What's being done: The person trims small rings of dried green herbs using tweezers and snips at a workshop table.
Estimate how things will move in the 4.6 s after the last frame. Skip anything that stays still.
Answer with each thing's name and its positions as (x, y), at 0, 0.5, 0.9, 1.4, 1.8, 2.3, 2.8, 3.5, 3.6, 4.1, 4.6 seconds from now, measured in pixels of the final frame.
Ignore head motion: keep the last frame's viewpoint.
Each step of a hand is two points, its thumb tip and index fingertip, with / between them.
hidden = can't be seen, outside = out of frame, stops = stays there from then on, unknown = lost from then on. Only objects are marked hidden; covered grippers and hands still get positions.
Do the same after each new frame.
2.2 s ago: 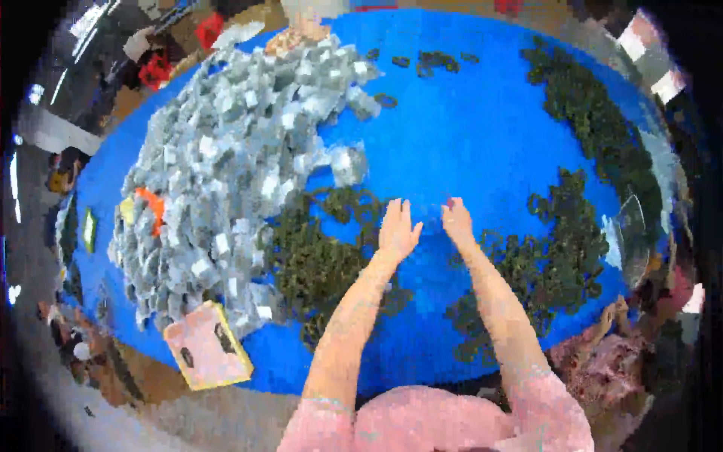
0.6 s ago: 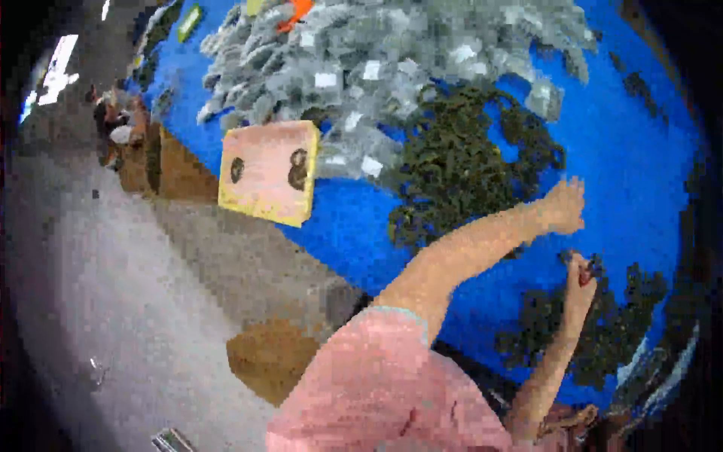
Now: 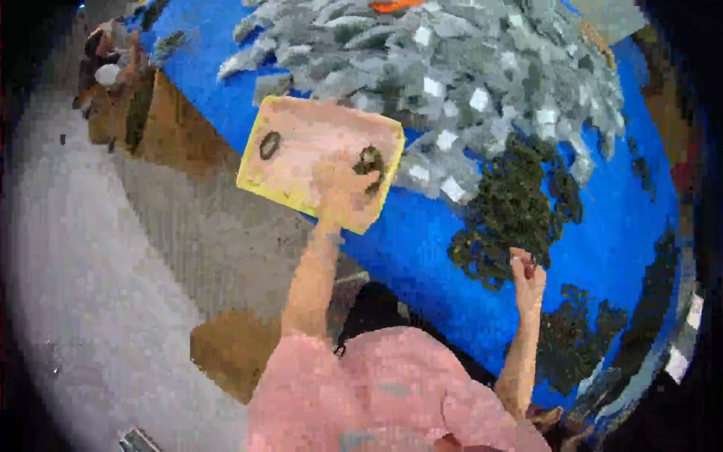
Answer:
pink tray with yellow rim: (320, 162) (320, 162) (320, 162) (329, 163) (428, 190) (696, 256) (664, 159) (678, 221) (682, 222) (669, 221) (668, 255)
small red-handled snips: (529, 268) (454, 215) (393, 168) (397, 164) hidden hidden hidden hidden hidden hidden hidden
small bunch of dark green rings: (368, 168) (331, 147) (274, 140) (242, 142) (230, 130) (505, 154) (529, 137) (535, 136) (535, 137) (525, 139) (492, 144)
loose cluster of dark green rings: (642, 169) (642, 169) (642, 169) (642, 169) (642, 169) (644, 170) (647, 172) (625, 231) (625, 231) (625, 231) (617, 242)
left hand: (371, 173)/(350, 151) (337, 153)/(337, 146) (276, 143)/(269, 141) (252, 137)/(250, 140) (218, 123)/(224, 125) (519, 135)/(509, 132) (533, 135)/(530, 135) (539, 136)/(535, 133) (539, 137)/(535, 134) (528, 139)/(523, 136) (497, 139)/(490, 137)
right hand: (515, 259)/(514, 253) (435, 212)/(433, 209) (378, 171)/(399, 176) (384, 178)/(389, 187) (534, 238)/(532, 229) unknown

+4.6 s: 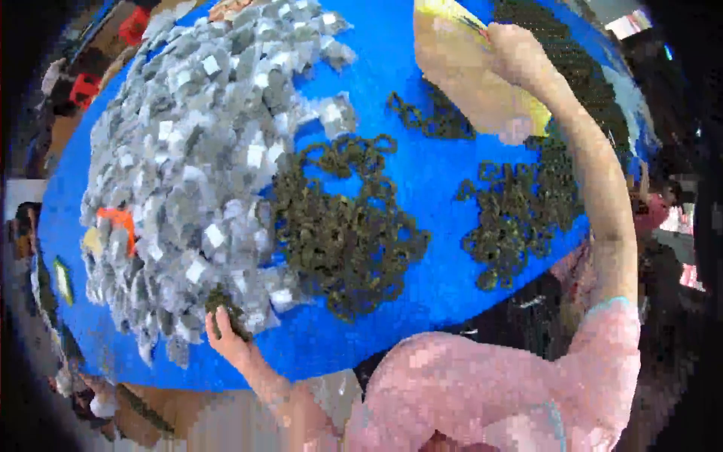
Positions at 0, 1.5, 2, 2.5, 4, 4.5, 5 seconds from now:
pink tray with yellow rim: (477, 72) (217, 340) (157, 310) (155, 345) (159, 338) stops
small bunch of dark green rings: (224, 310) outside outside outside (80, 410) stops
single dark green ring: hidden hidden hidden hidden (87, 395) (77, 379) (78, 367)
left hand: (218, 309)/(218, 309) outside outside outside (86, 400)/(86, 398) (85, 398)/(83, 393) (85, 388)/(83, 383)
right hand: (498, 53)/(500, 47) (252, 377)/(250, 347) (169, 332)/(180, 315) (109, 349)/(113, 341) (82, 394)/(85, 394) (74, 385)/(77, 386) (77, 375)/(80, 376)

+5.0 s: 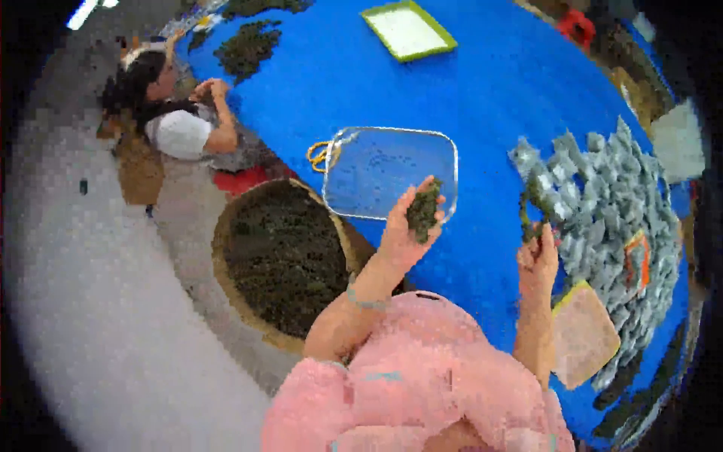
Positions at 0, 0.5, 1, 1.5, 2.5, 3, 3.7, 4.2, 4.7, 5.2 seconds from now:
small red-handled snips: (539, 241) (498, 266) (479, 249) (486, 235) (485, 265) (472, 351) outside outside (577, 439) (601, 413)
small bunch of dark green rings: (424, 210) (285, 139) (259, 94) (259, 94) hidden hidden hidden hidden hidden hidden
single dark green ring: (534, 208) (502, 246) (483, 236) (474, 229) (451, 238) (458, 280) (555, 335) stops
left hand: (406, 184)/(425, 178) (288, 146)/(298, 147) (263, 115)/(278, 119) (390, 191)/(402, 189) (439, 236)/(440, 239) (470, 300)/(464, 296) (510, 411)/(509, 409) (523, 433)/(520, 431) (548, 378)/(547, 375) (585, 416)/(582, 418)
right hand: (548, 226)/(533, 225) (512, 246)/(500, 249) (487, 233)/(474, 237) (476, 225)/(464, 231) (474, 263)/(464, 268) (468, 348)/(463, 356) outside outside (579, 437)/(575, 439) (600, 412)/(602, 410)

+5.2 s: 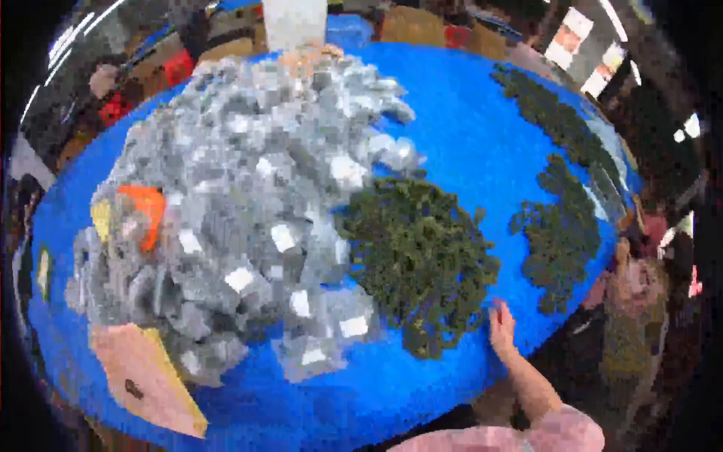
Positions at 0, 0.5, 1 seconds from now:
small red-handled snips: (497, 312) (511, 313) (513, 305)
left hand: (375, 424)/(380, 428) (385, 444)/(376, 442) (492, 388)/(492, 380)
right hand: (489, 317)/(490, 309) (506, 311)/(496, 311) (511, 305)/(500, 301)

